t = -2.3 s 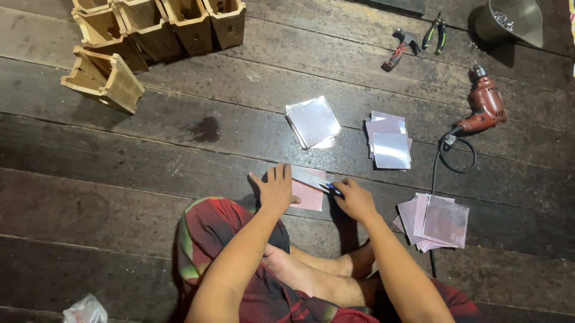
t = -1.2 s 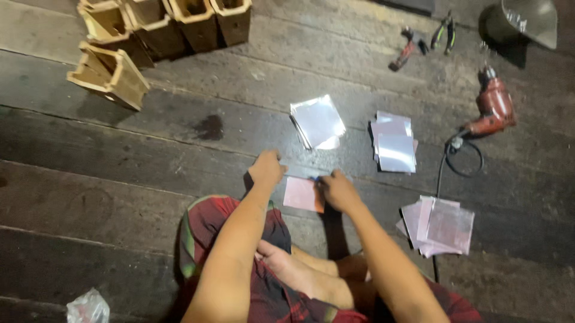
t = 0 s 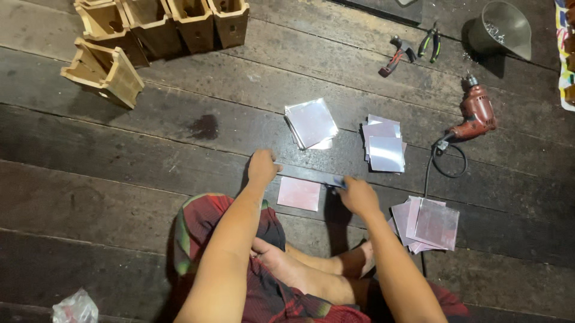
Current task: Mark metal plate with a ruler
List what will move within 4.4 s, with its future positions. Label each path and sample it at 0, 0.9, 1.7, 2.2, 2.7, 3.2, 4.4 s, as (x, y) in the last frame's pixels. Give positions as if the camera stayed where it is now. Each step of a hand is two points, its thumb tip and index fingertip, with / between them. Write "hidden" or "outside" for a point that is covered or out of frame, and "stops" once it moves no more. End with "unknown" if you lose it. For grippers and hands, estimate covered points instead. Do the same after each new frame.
steel ruler: (310, 176) (351, 187) (333, 181) (314, 181) (309, 179) stops
blue pen: (336, 183) (364, 203) (347, 195) (326, 185) (318, 182) (315, 186) (294, 180)
square metal plate: (300, 190) (308, 199) (302, 189) stops
left hand: (280, 169)/(274, 162) (300, 227)/(300, 190) (301, 209)/(297, 179) (293, 201)/(286, 175) (295, 204)/(281, 175) (295, 205)/(282, 177) (282, 170)/(280, 165)
right hand: (342, 192)/(342, 181) (357, 212)/(367, 202) (342, 203)/(349, 190) (333, 193)/(326, 181) (323, 188)/(318, 179) (323, 191)/(317, 181) (306, 182)/(298, 180)

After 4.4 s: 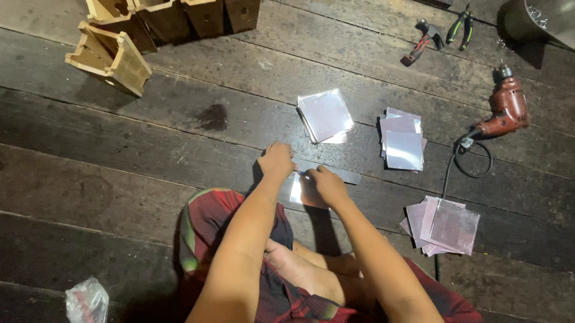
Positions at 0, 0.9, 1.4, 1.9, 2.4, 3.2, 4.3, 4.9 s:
steel ruler: (322, 171) (321, 171) (366, 176) (371, 178) (353, 177) (318, 174) (322, 171) (322, 169)
blue pen: (305, 174) (350, 183) (378, 187) (383, 197) (368, 193) (325, 177) (302, 175) (300, 172)
square metal plate: (310, 187) (310, 187) (317, 186) (321, 189) (311, 184) (306, 183) stops
left hand: (292, 163)/(290, 157) (294, 165)/(292, 159) (310, 197)/(317, 169) (309, 218)/(317, 187) (313, 210)/(310, 176) (300, 199)/(290, 164) (292, 161)/(288, 156) (292, 160)/(288, 156)
right hand: (317, 177)/(308, 174) (351, 186)/(352, 175) (372, 198)/(381, 188) (372, 203)/(383, 197) (358, 201)/(368, 193) (332, 184)/(327, 172) (315, 179)/(308, 177) (313, 178)/(307, 176)

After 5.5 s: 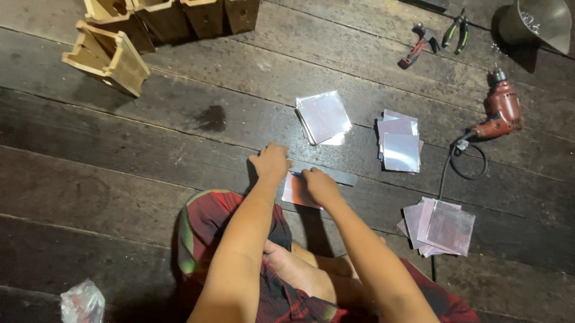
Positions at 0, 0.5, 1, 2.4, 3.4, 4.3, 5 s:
steel ruler: (320, 173) (319, 172) (313, 174) (367, 186) (376, 187) (375, 190) (327, 182)
blue pen: (298, 175) (337, 185) (341, 179) (474, 264) (387, 209) (390, 212) (345, 193)
square metal plate: (303, 187) (303, 187) (303, 187) (441, 230) stops
square metal plate: (324, 117) (324, 117) (324, 117) (324, 117) (316, 114) (303, 191) (306, 186)
left hand: (289, 163)/(287, 159) (289, 163)/(286, 158) (285, 160)/(277, 151) (368, 167)/(356, 145) (301, 109)/(297, 103) (300, 187)/(297, 168) (303, 202)/(295, 169)
right hand: (311, 180)/(305, 179) (347, 192)/(344, 188) (341, 189)/(348, 179) (447, 251)/(468, 256) (375, 211)/(383, 215) (375, 210)/(380, 208) (344, 200)/(345, 187)

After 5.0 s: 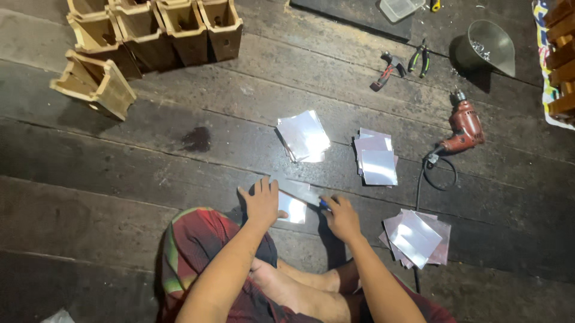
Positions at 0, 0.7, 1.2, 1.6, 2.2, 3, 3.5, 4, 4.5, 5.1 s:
steel ruler: (306, 195) (295, 189) (296, 184) (293, 186) (293, 186) (294, 185) (286, 185) (351, 189) (345, 191) (299, 195)
blue pen: (323, 205) (307, 197) (302, 191) (301, 193) (275, 188) (285, 189) (301, 189) (362, 203) (355, 207) (311, 202)
left hand: (284, 214)/(274, 182) (284, 213)/(271, 180) (285, 206)/(273, 176) (267, 178)/(266, 174) (261, 175)/(264, 172) (260, 172)/(263, 172) (264, 177)/(264, 174) (280, 211)/(281, 182) (282, 235)/(289, 201) (270, 220)/(278, 201)
right hand: (323, 211)/(323, 198) (313, 201)/(304, 194) (307, 195)/(306, 189) (309, 202)/(305, 188) (286, 191)/(277, 190) (294, 192)/(286, 190) (304, 197)/(302, 180) (349, 207)/(361, 204) (343, 212)/(354, 208) (313, 211)/(311, 198)

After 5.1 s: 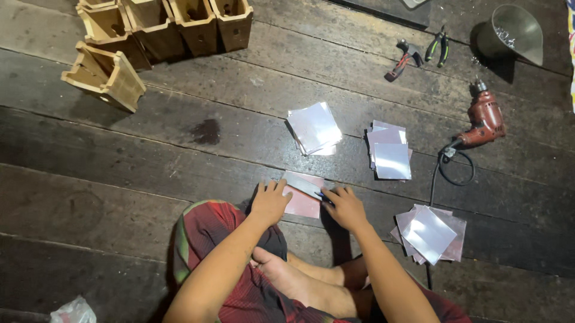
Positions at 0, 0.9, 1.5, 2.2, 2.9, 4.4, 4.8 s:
steel ruler: (310, 189) (304, 180) (312, 182) (311, 181) (322, 180) (342, 188) (341, 189)
blue pen: (323, 196) (314, 186) (289, 184) (304, 187) (335, 188) (352, 201) (352, 201)
left hand: (280, 214)/(289, 195) (285, 174)/(284, 168) (284, 174)/(282, 169) (284, 173)/(282, 168) (291, 182)/(288, 162) (309, 225)/(298, 190) (307, 219)/(302, 185)
right hand: (324, 205)/(322, 192) (317, 192)/(313, 179) (297, 186)/(291, 187) (313, 190)/(310, 190) (331, 199)/(341, 190) (340, 205)/(349, 200) (341, 204)/(350, 200)

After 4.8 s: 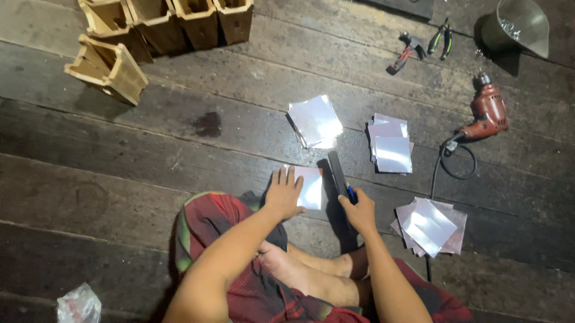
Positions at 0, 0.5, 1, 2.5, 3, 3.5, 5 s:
steel ruler: (341, 181) (343, 184) (334, 184) (307, 174) (308, 174) (303, 173) (311, 175)
blue pen: (351, 194) (354, 195) (343, 194) (313, 181) (312, 179) (311, 177) (294, 176)
left hand: (305, 211)/(301, 178) (293, 210)/(298, 171) (295, 209)/(303, 172) (294, 203)/(286, 171) (295, 202)/(280, 169) (282, 169)/(276, 166) (278, 167)/(274, 160)
right hand: (340, 197)/(349, 192) (343, 199)/(351, 191) (335, 197)/(342, 188) (316, 195)/(314, 176) (319, 184)/(311, 173) (317, 179)/(308, 171) (306, 178)/(299, 179)

